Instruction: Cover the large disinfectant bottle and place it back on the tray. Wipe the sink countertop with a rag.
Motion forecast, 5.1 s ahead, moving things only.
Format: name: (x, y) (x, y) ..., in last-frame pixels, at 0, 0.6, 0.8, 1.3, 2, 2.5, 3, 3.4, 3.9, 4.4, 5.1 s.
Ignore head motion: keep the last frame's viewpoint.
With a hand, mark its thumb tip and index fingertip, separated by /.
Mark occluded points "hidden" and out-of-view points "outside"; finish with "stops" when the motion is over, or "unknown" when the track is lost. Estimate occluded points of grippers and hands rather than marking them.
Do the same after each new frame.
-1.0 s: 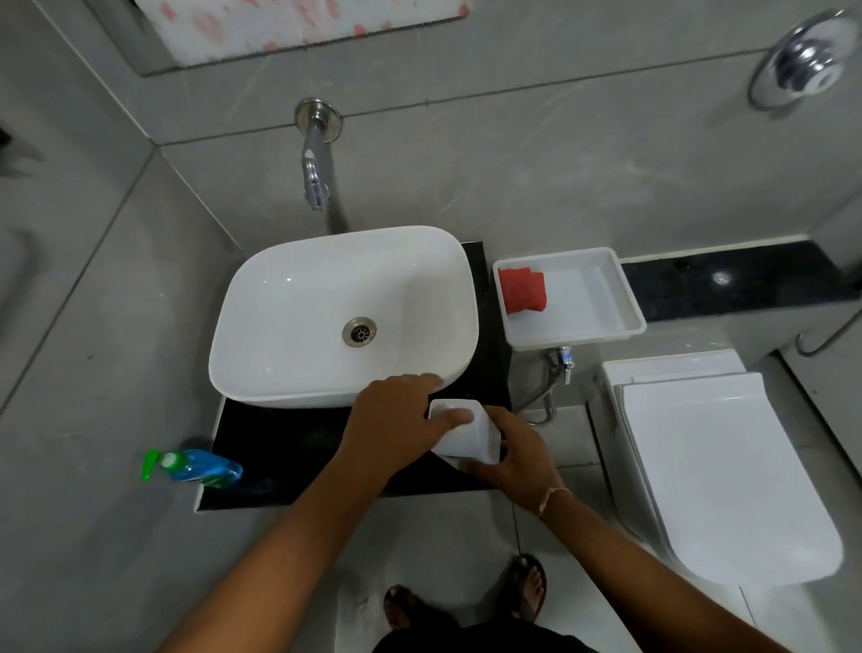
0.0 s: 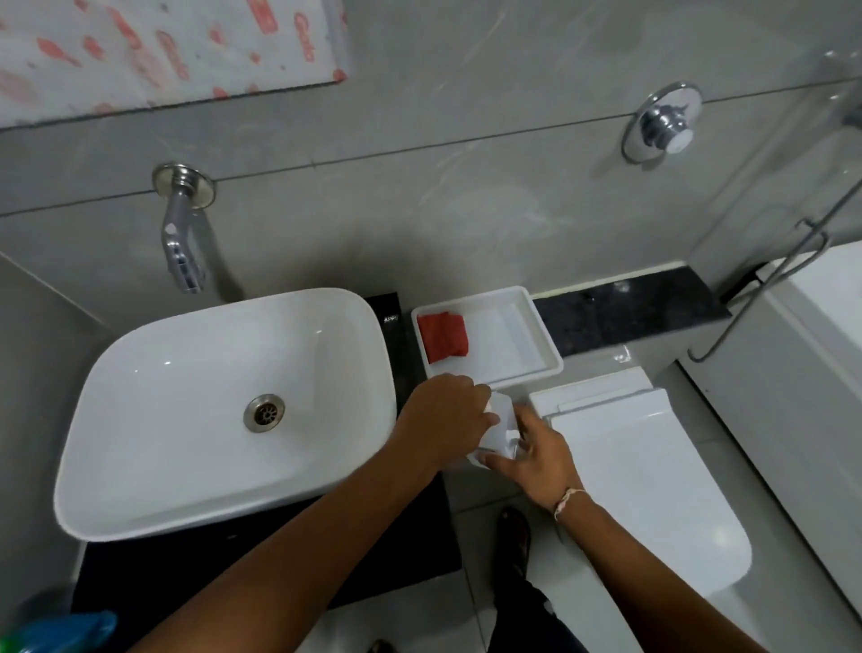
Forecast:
white disinfectant bottle: (496, 429) (515, 312) (509, 296) stops
red rag: (443, 337) (443, 337) (443, 337) (443, 337) (439, 331) (448, 320) (446, 472) (398, 495) (363, 513) (268, 548) (276, 576)
left hand: (499, 408)/(482, 385) (450, 372)/(426, 349) (445, 373)/(420, 359) (443, 368)/(420, 355) (442, 376)/(420, 354) (441, 377)/(421, 357) (364, 563)/(361, 531) (215, 574)/(202, 554) (187, 599)/(176, 567) (180, 630)/(168, 585) (180, 631)/(168, 585)
right hand: (476, 454)/(496, 407) (513, 338)/(522, 306) (507, 320)/(515, 291) (508, 318)/(511, 292) (448, 355)/(434, 330) (452, 329)/(453, 320) (451, 498)/(442, 473) (403, 544)/(387, 492) (370, 568)/(346, 514) (286, 602)/(252, 558) (319, 607)/(257, 580)

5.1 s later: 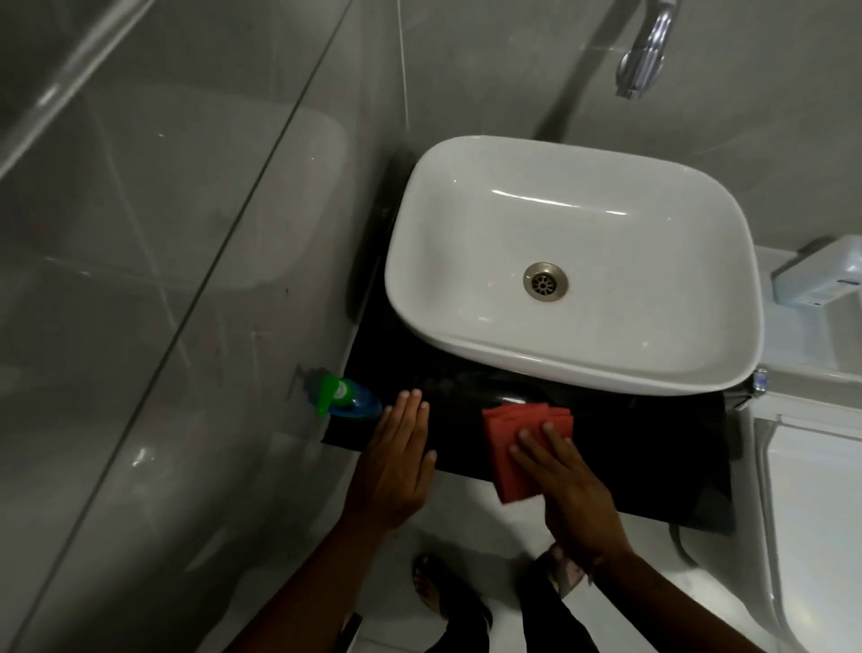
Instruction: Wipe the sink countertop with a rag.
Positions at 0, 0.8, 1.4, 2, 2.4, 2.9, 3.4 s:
red rag: (525, 446) (636, 482) (720, 433) (833, 510) outside (800, 255) (754, 277)
left hand: (430, 449)/(423, 404) (507, 468)/(492, 418) (589, 476)/(576, 424) (691, 480)/(686, 425) (745, 394)/(724, 348) (731, 358)/(716, 318) (738, 353)/(722, 313)
right hand: (562, 494)/(515, 441) (658, 542)/(622, 479) (714, 490)/(687, 426) (847, 558)/(842, 497) outside (784, 286)/(786, 248) (748, 304)/(736, 264)

